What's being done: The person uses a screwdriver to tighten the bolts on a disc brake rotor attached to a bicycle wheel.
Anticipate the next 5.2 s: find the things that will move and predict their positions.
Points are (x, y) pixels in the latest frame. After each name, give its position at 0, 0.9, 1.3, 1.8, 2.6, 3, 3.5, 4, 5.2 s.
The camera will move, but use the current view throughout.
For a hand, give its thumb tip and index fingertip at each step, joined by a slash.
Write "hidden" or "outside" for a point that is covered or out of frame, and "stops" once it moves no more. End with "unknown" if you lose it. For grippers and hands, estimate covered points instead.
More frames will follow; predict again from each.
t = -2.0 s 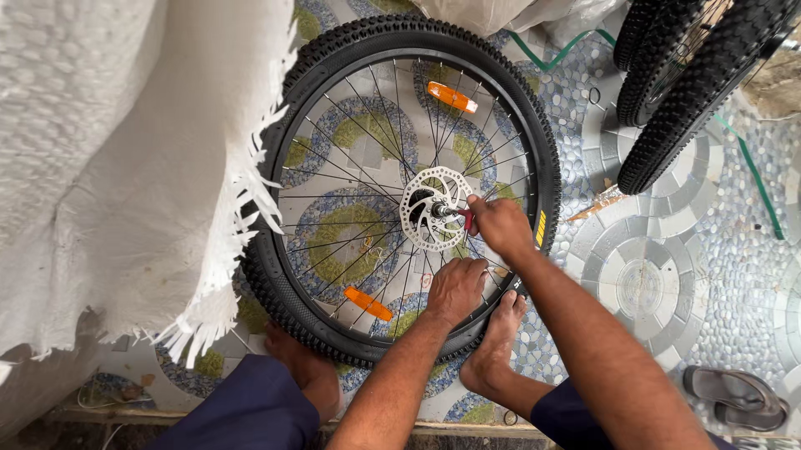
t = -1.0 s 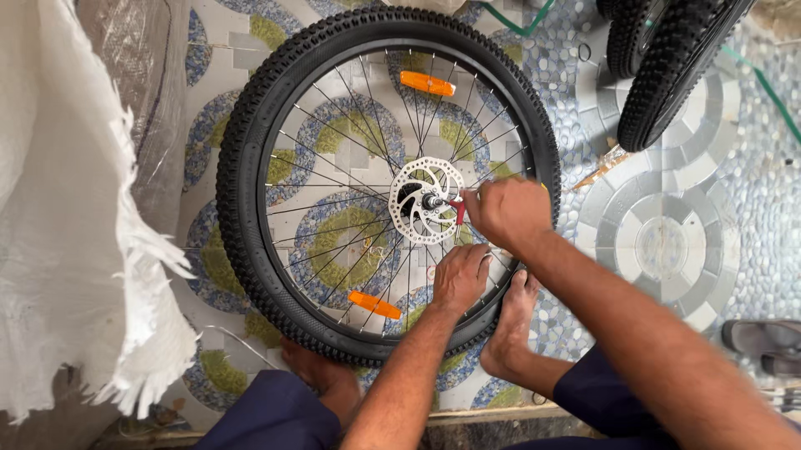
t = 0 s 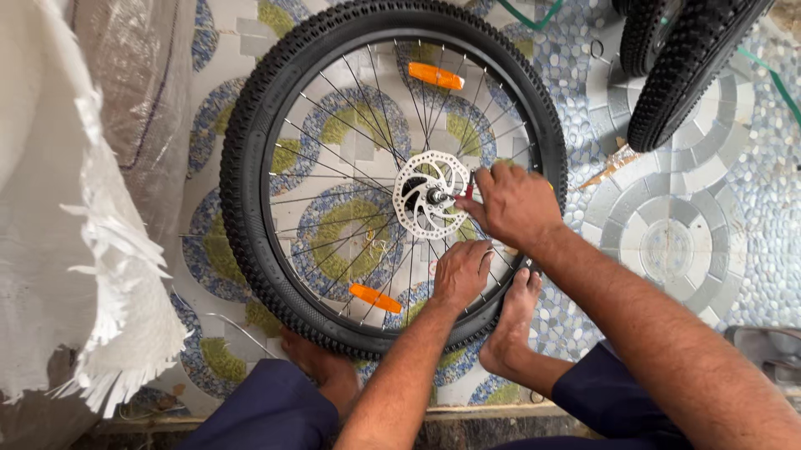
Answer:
red-handled screwdriver: (467, 195) (475, 215) (455, 205) (453, 208) (454, 210) (471, 205) (458, 205) (451, 202) hidden
left hand: (491, 254)/(489, 244) (444, 231)/(395, 202) (456, 242)/(386, 194) (454, 244)/(385, 194) (453, 245)/(389, 193) (455, 241)/(390, 189) (453, 242)/(388, 188) (453, 239)/(389, 187) (458, 239)/(394, 185)
right hand: (460, 200)/(494, 194) (485, 232)/(465, 193) (445, 198)/(474, 199) (444, 188)/(470, 202) (448, 214)/(475, 203) (482, 209)/(483, 204) (465, 218)/(459, 207) (450, 207)/(466, 206) (446, 206)/(450, 200)

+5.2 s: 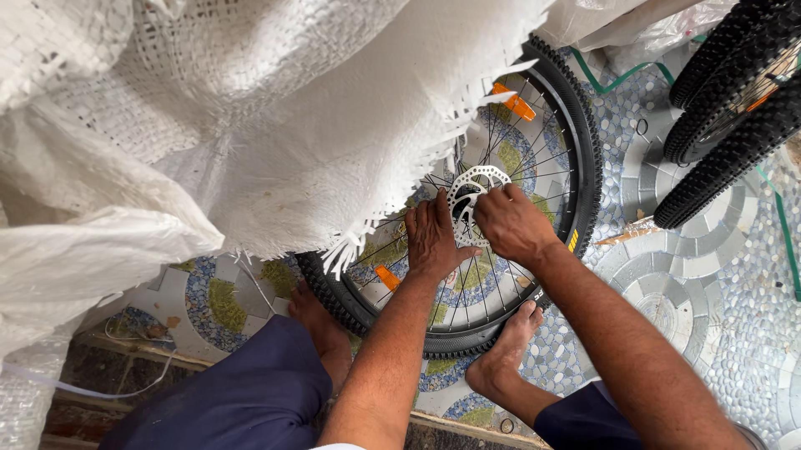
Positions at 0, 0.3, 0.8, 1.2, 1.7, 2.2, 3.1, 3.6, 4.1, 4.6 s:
red-handled screwdriver: hidden hidden (481, 202) (495, 202) hidden hidden (500, 203) hidden hidden hidden
right hand: (487, 220)/(491, 216) (480, 212)/(492, 215) (481, 209)/(486, 204) (496, 202)/(502, 200) (489, 204)/(495, 203) (484, 209)/(493, 204) (500, 202)/(503, 200) (494, 204)/(506, 204) (497, 209)/(498, 204) (497, 212)/(504, 209)

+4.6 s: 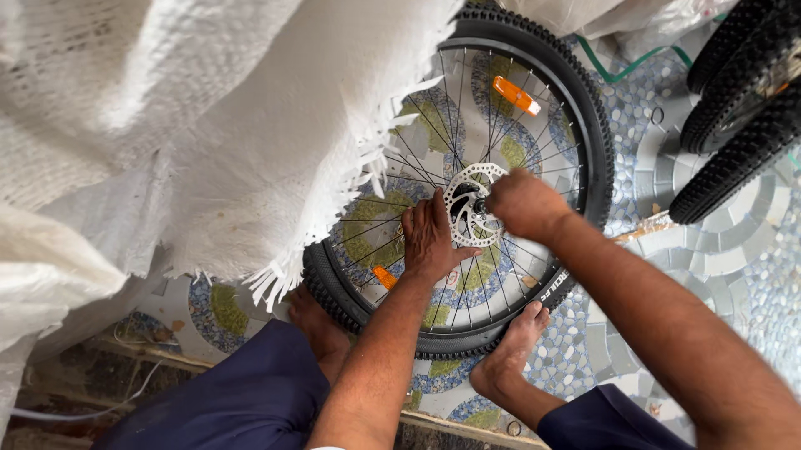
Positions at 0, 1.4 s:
right hand: (500, 213)/(508, 209) (488, 223)/(496, 221)

